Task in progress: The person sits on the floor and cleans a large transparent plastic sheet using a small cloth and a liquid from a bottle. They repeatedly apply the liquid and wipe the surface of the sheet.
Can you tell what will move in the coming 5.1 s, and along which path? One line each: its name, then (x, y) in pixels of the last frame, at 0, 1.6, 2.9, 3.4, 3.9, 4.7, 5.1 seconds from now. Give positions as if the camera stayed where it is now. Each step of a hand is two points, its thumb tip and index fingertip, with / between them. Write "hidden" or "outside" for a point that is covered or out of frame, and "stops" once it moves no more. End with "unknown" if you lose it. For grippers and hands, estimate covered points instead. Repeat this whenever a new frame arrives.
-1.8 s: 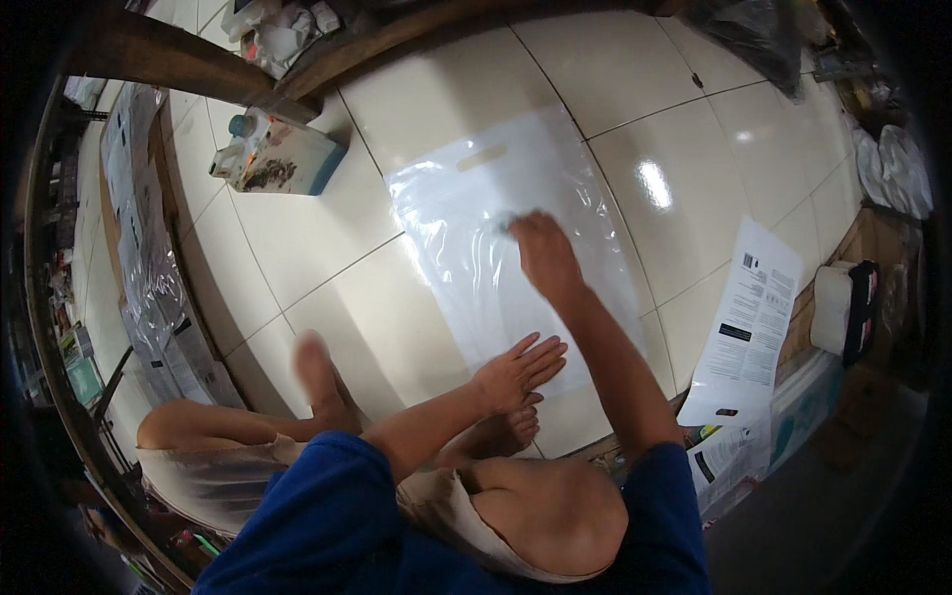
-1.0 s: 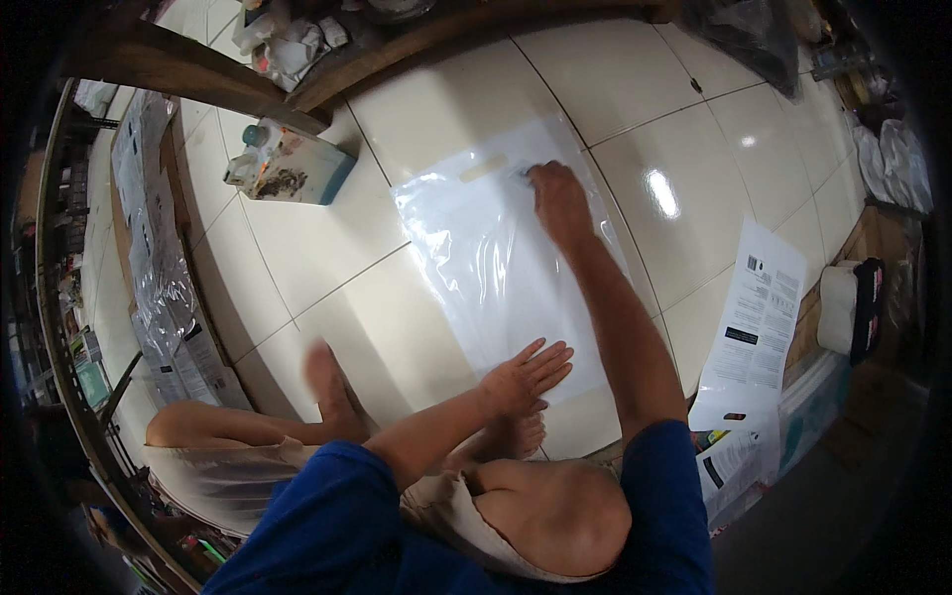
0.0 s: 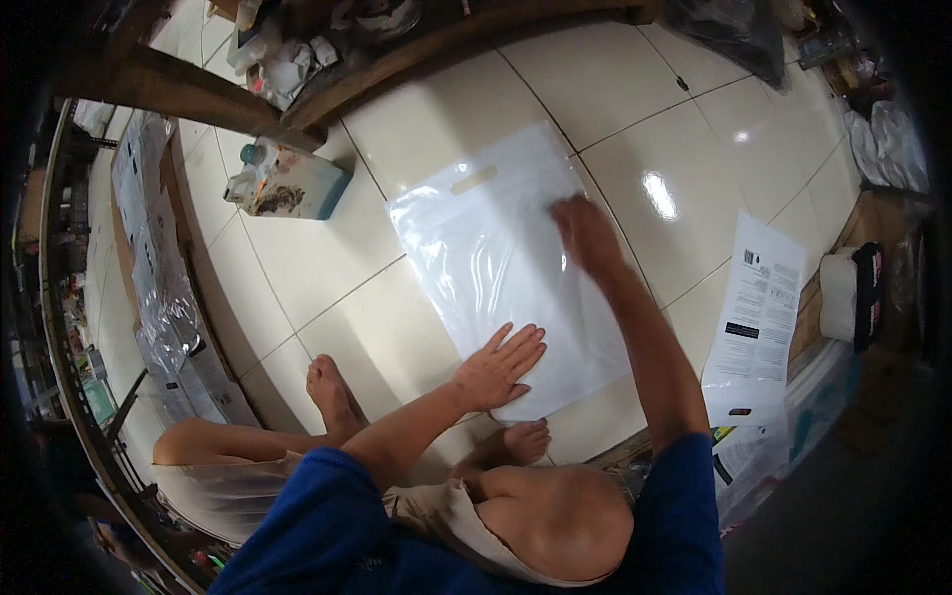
small light blue cloth: (555, 211) (512, 319) (492, 355) (483, 347) (480, 322) (511, 271) (516, 287)
stained plastic jug with teal cap: (287, 183) (287, 183) (287, 183) (287, 183) (287, 183) (384, 254) (408, 303)
left hand: (530, 390)/(543, 346) (490, 317)/(498, 309) (484, 349)/(495, 336) (478, 345)/(484, 328) (350, 252)/(330, 241) (376, 272)/(354, 215) (435, 315)/(435, 259)
right hand: (557, 228)/(555, 224) (505, 314)/(520, 309) (504, 334)/(498, 323) (498, 341)/(493, 325) (484, 322)/(479, 313) (512, 269)/(517, 253) (517, 287)/(518, 273)

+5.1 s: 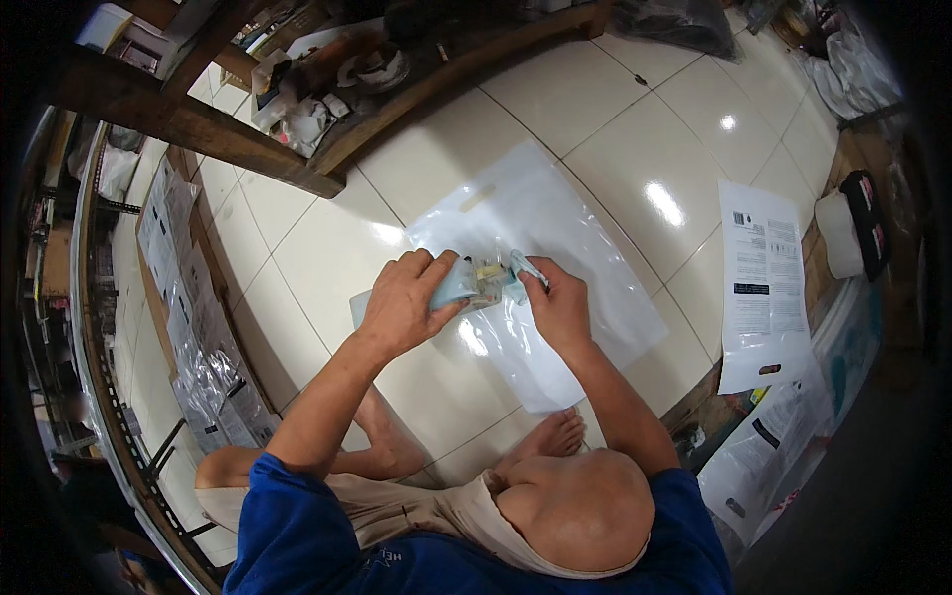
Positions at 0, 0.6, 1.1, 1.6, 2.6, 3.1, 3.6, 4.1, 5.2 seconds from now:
small light blue cloth: (525, 275) (523, 286) (524, 288) (519, 286) (558, 281) (528, 286) (551, 232) (546, 183) (515, 291)
stained plastic jug with teal cap: (431, 293) (423, 296) (421, 296) (418, 294) (298, 222) stops
left hand: (457, 305)/(451, 255) (470, 306)/(473, 264) (468, 307)/(473, 264) (457, 303)/(455, 257) (387, 293)/(356, 278) (550, 406)/(548, 363) (553, 405)/(551, 361) (547, 410)/(548, 368) (554, 410)/(556, 367)
right hand: (525, 274)/(525, 264) (524, 281)/(521, 272) (524, 283)/(517, 275) (524, 283)/(518, 272) (566, 297)/(560, 282) (538, 303)/(530, 289) (557, 249)/(549, 240) (557, 201)/(547, 191) (531, 303)/(519, 292)

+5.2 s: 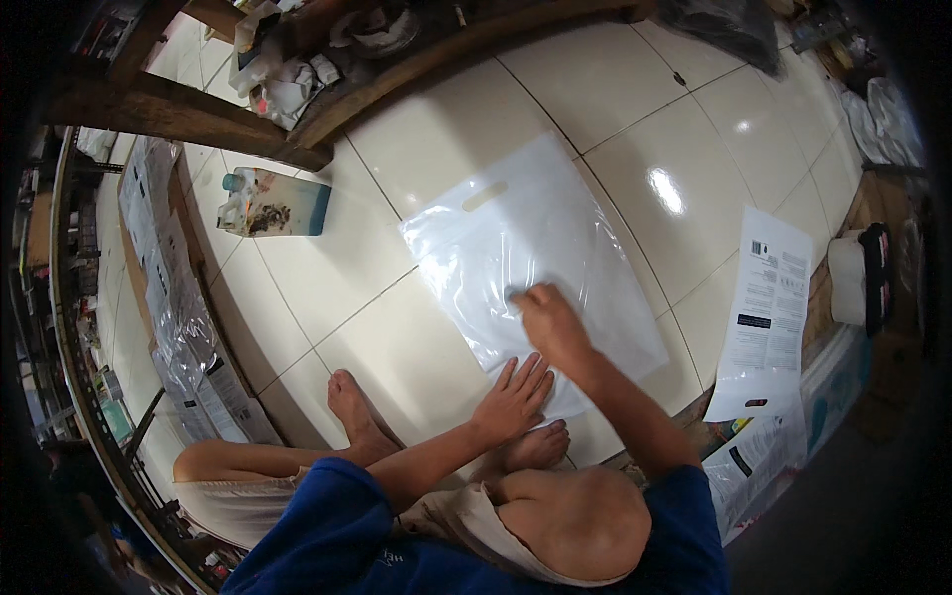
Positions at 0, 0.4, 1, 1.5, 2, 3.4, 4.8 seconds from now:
translucent white plastic bag with handle cutout: (531, 274) (526, 276) (532, 276) (530, 281) (533, 281) (555, 289) (563, 292)
small light blue cloth: (515, 296) (554, 185) (521, 226) (444, 286) (535, 207) (455, 260) (523, 267)
left hand: (541, 419)/(548, 376) (541, 416)/(550, 375) (478, 332)/(438, 277) (480, 342)/(437, 287) (486, 344)/(437, 287) (505, 349)/(461, 286) (500, 350)/(456, 285)
right hand: (531, 311)/(519, 297) (565, 201)/(559, 189) (529, 245)/(527, 233) (458, 294)/(453, 285) (532, 224)/(529, 213) (469, 270)/(466, 256) (533, 281)/(533, 276)

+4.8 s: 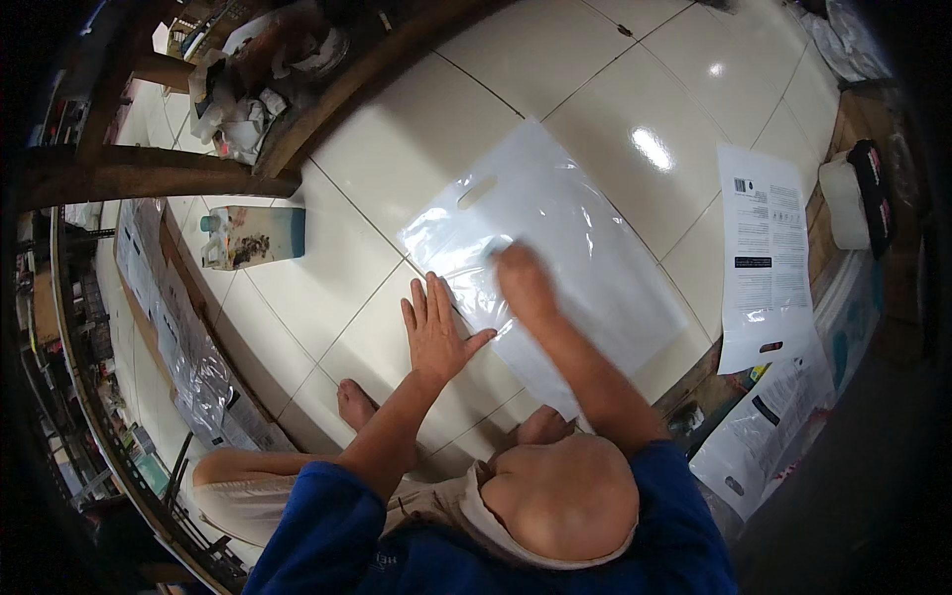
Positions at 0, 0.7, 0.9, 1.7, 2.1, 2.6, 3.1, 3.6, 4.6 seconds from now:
translucent white plastic bag with handle cutout: (541, 265) (542, 267) (542, 268) (541, 269) (505, 247) (497, 246) (484, 251) (499, 254) (491, 251)
small light blue cloth: (500, 248) (570, 219) (582, 210) (587, 267) (589, 298) (488, 327) (594, 251) (608, 320) (549, 143)
right hand: (512, 261)/(511, 256) (569, 237)/(566, 229) (578, 224)/(577, 212) (554, 400)/(548, 391) (599, 315)/(596, 295) (501, 346)/(491, 326) (602, 265)/(603, 252) (614, 339)/(612, 320) (565, 158)/(553, 145)

